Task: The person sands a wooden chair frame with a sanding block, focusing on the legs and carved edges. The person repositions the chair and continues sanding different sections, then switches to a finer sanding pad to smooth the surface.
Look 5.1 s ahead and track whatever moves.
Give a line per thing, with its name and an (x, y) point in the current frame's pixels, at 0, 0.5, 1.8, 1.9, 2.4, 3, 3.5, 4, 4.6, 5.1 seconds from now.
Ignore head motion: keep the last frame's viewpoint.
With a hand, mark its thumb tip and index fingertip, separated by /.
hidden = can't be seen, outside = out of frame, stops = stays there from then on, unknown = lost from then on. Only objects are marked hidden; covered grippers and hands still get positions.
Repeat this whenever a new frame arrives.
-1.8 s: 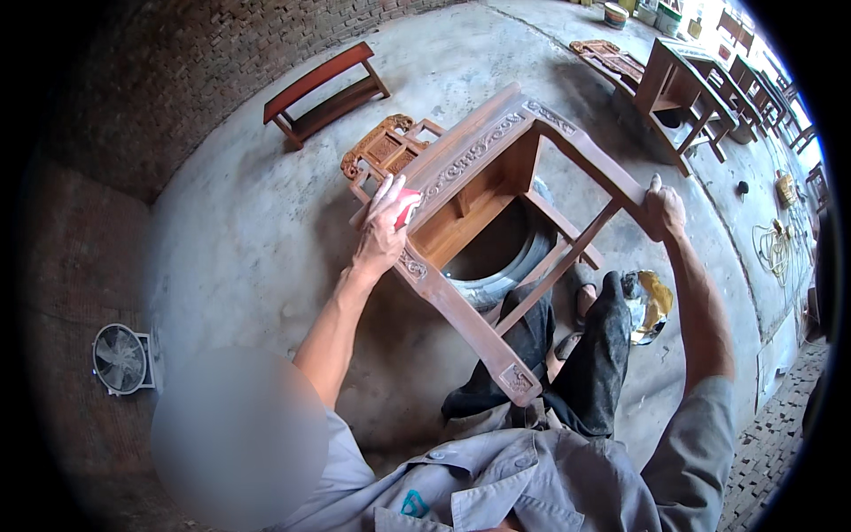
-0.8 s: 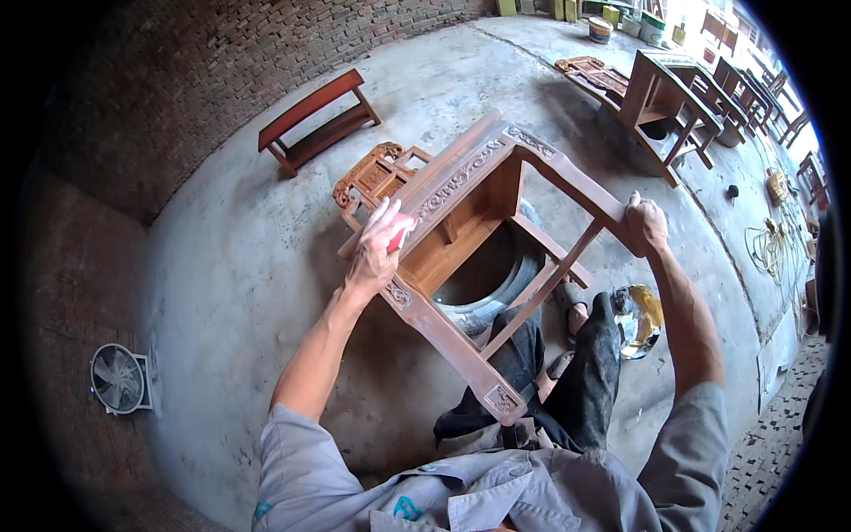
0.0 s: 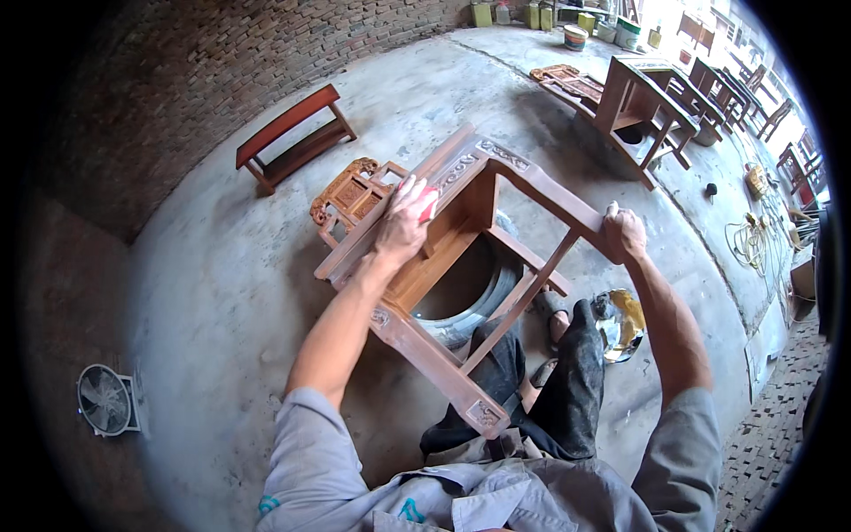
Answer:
carved wooden chair: (445, 250) (444, 251) (441, 262) (441, 261) (443, 258) (449, 262) (447, 262) (440, 260) (439, 263) (429, 259)
red and gray sanding pad: (427, 205) (438, 195) (333, 276) (337, 280) (362, 312) (447, 378) (417, 368) (390, 332) (480, 429) (472, 430)
left hand: (419, 215)/(430, 194) (431, 206)/(443, 188) (346, 287)/(350, 262) (354, 300)/(355, 276) (379, 328)/(384, 304) (447, 393)/(459, 375) (425, 376)/(429, 354) (423, 370)/(437, 351) (473, 447)/(502, 429) (466, 445)/(491, 430)
right hand: (608, 206)/(611, 227) (606, 210)/(610, 226) (616, 203)/(616, 219) (616, 202)/(616, 219) (616, 201)/(619, 213) (617, 201)/(623, 213) (616, 202)/(623, 211) (607, 203)/(611, 213) (611, 207)/(614, 223) (602, 212)/(614, 216)

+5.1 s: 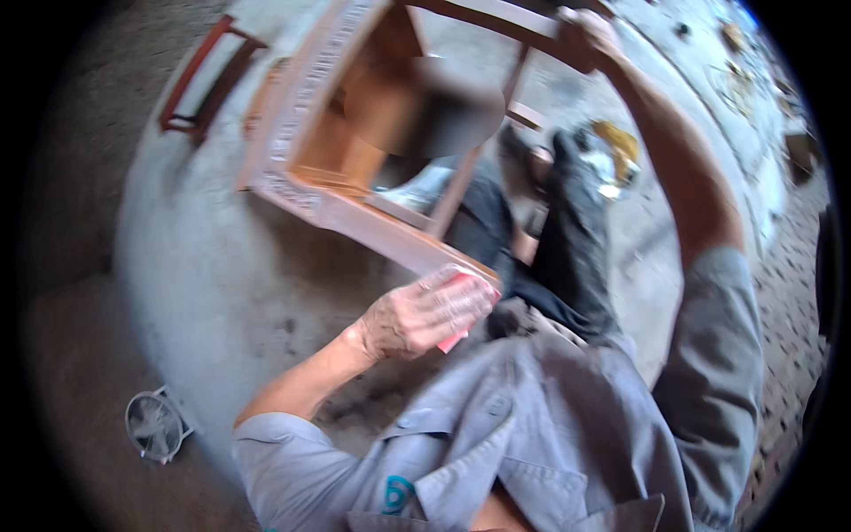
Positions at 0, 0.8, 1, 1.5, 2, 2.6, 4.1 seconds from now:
carved wooden chair: (370, 126) (394, 121) (383, 113) (367, 135) (367, 135) (374, 123) (388, 122)
red and gray sanding pad: (460, 306) (309, 212) (409, 222) (503, 273) (539, 299) (488, 307) (502, 296)
left hand: (458, 326)/(482, 301) (360, 233)/(353, 208) (453, 234)/(417, 190) (483, 260)/(479, 234) (515, 285)/(513, 265) (317, 129)/(297, 109) (296, 101)/(263, 90)
right hand: (559, 32)/(575, 37) (554, 19)/(556, 8) (570, 35)/(560, 18) (525, 232)/(493, 193) (567, 290)/(537, 231) (510, 321)/(492, 289) (522, 321)/(503, 294)

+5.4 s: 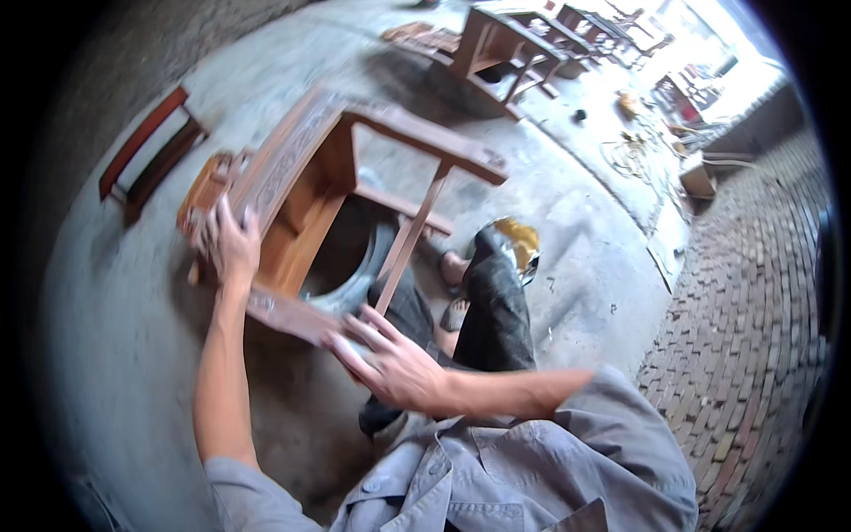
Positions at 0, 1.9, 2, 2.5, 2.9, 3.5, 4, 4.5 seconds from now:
carved wooden chair: (326, 213) (295, 244) (301, 246) (314, 199) stops
red and gray sanding pad: hidden (508, 327) (521, 342) (612, 337) (645, 339) (630, 305) (607, 275) (600, 260)
round pan of sandpaper scraps: (513, 250) (499, 272) (510, 288) (604, 259) (626, 258) (603, 239) (565, 238) (562, 219)
left hand: (247, 210)/(221, 193) (213, 244)/(188, 220) (213, 260)/(188, 238) (426, 273)/(400, 248) (403, 402)/(386, 394) (478, 433)/(464, 428) (523, 410)/(515, 410) (514, 433)/(514, 432)
right hand: (354, 368)/(331, 334) (517, 313)/(514, 320) (525, 322)/(523, 329) (620, 319)/(618, 330) (649, 321)/(646, 327) (634, 281)/(634, 291) (605, 252)/(607, 258) (600, 239)/(599, 240)

